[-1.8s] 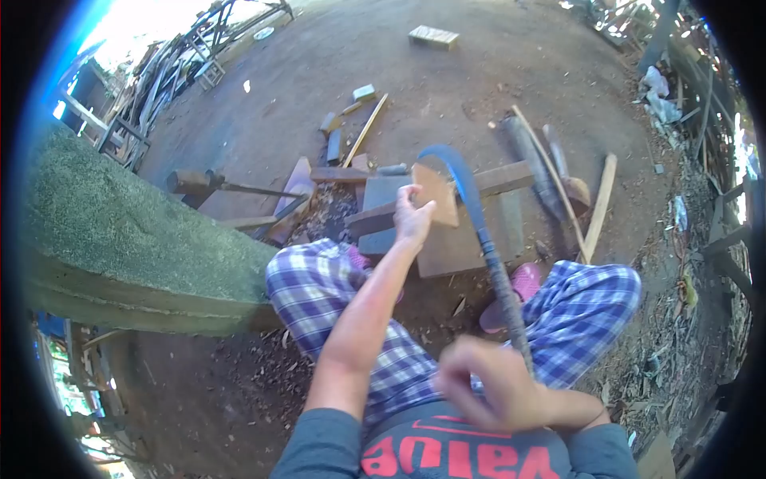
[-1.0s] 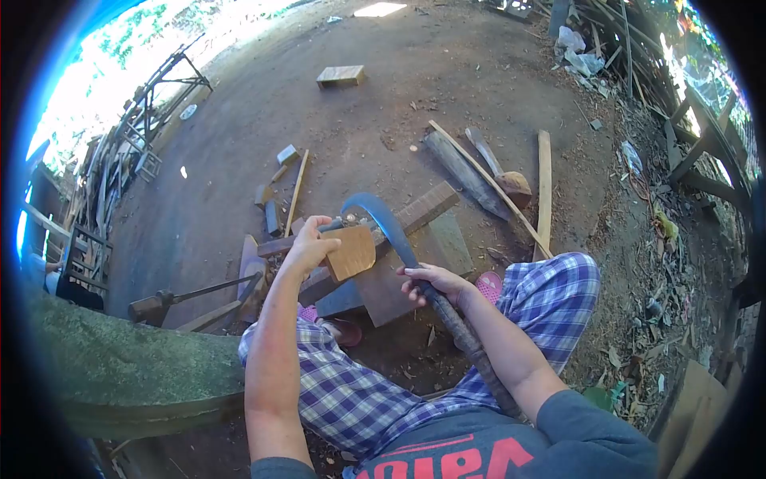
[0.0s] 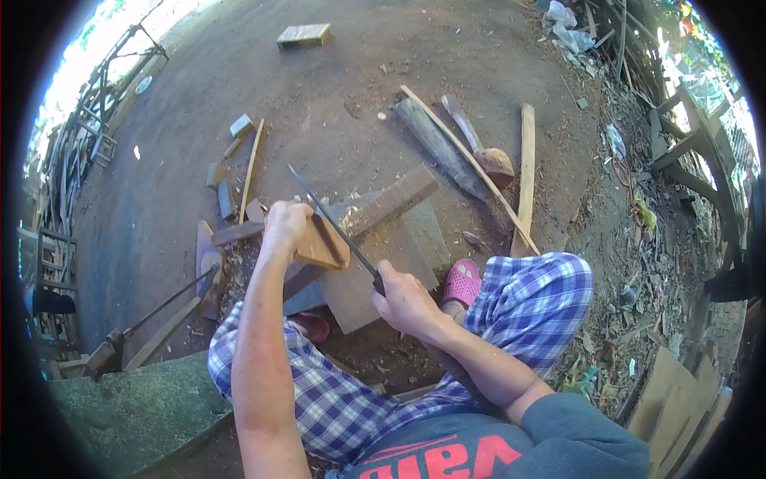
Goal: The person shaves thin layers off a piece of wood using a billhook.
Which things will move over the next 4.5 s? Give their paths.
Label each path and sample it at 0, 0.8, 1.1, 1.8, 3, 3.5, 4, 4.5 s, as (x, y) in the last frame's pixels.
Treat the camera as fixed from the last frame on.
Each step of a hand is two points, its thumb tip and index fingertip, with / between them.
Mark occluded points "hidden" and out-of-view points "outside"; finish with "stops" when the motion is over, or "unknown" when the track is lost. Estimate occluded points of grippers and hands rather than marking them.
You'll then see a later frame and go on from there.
left hand: (306, 211)/(302, 219) (318, 203)/(306, 207) (309, 201)/(301, 210) (298, 193)/(305, 221) (294, 188)/(307, 208) stops

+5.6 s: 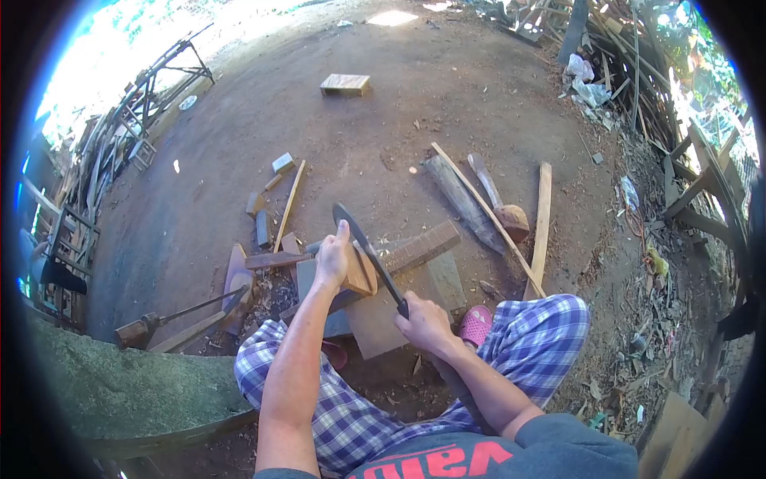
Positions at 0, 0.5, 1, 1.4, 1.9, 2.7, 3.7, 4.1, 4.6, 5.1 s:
long-handled billhook: (401, 304) (403, 301) (406, 299) (405, 299) (407, 301) (400, 303) (406, 305) (404, 305) (399, 304) (420, 294)
left hand: (342, 222)/(345, 250) (343, 221)/(347, 247) (345, 220)/(347, 246) (347, 220)/(349, 246) (342, 223)/(344, 245) (345, 222)/(346, 246) (345, 248)/(342, 255) (346, 244)/(340, 251) (338, 245)/(330, 254) (347, 241)/(343, 241)
right hand: (399, 315)/(409, 306) (400, 313)/(410, 304) (403, 310)/(413, 301) (403, 311)/(413, 302) (404, 310)/(415, 302) (400, 313)/(409, 305) (394, 319)/(405, 321) (399, 318)/(410, 316) (394, 315)/(405, 312) (408, 304)/(418, 307)

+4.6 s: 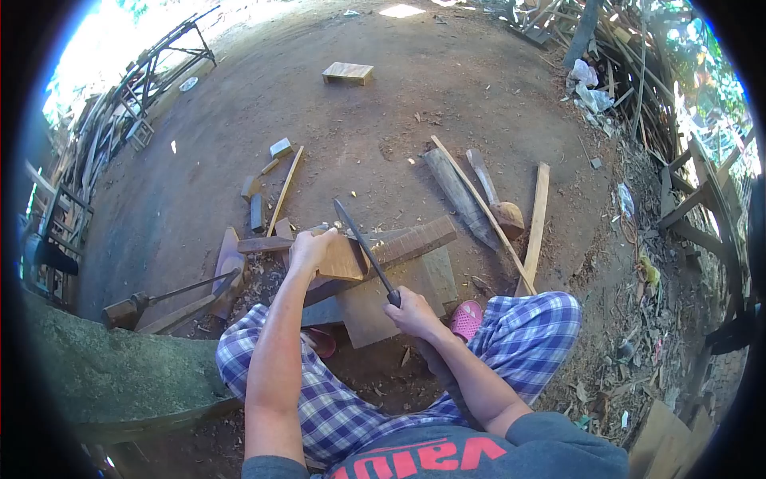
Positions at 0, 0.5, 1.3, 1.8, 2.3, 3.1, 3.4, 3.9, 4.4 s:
long-handled billhook: (391, 293) (414, 283) (408, 289) (409, 288) (407, 291) (404, 289) (404, 291) (410, 288) (410, 291)
light brown wood block: (340, 256) (347, 246) (345, 256) (347, 258) (346, 252) (351, 244) stops
left hand: (333, 231)/(325, 240) (344, 226)/(339, 227) (340, 240)/(326, 234) (340, 241)/(326, 234) (343, 237)/(330, 230) (354, 233)/(341, 225) (354, 236)/(342, 226) stops
right hand: (386, 304)/(397, 301) (401, 293)/(411, 296) (401, 303)/(408, 300) (402, 303)/(410, 299) (402, 304)/(408, 302) (400, 303)/(411, 294) (401, 306)/(410, 297) stops

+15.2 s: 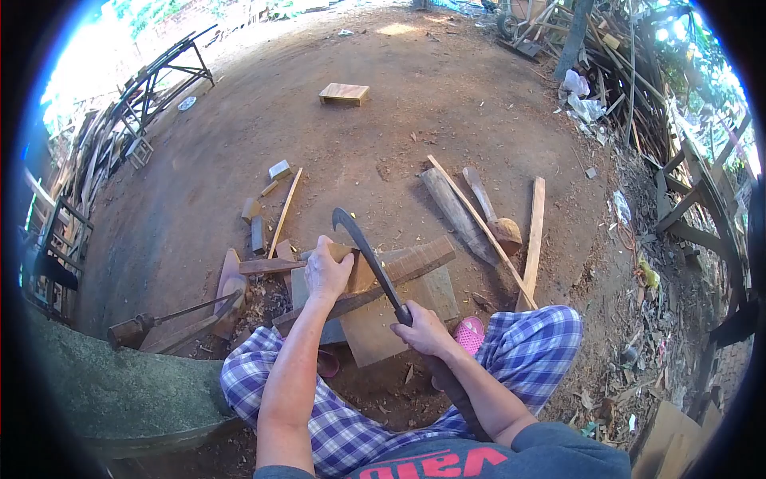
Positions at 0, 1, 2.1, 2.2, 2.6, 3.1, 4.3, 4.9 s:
long-handled billhook: (401, 311) (401, 310) (408, 311) (411, 308) (414, 310) (423, 300) (405, 310) (412, 310)
light brown wood block: (352, 267) (352, 267) (356, 265) (358, 266) (359, 264) (371, 262) (354, 267) (362, 267)
left hand: (351, 255)/(332, 248) (351, 255)/(331, 248) (350, 257)/(335, 242) (351, 259)/(337, 244) (352, 260)/(339, 242) (364, 260)/(349, 244) (357, 259)/(338, 242) (360, 263)/(346, 242)
right hand: (393, 325)/(406, 320) (393, 326)/(405, 319) (400, 324)/(411, 314) (404, 322)/(415, 312) (408, 323)/(419, 311) (411, 315)/(419, 310) (401, 323)/(411, 314) (408, 324)/(415, 313)

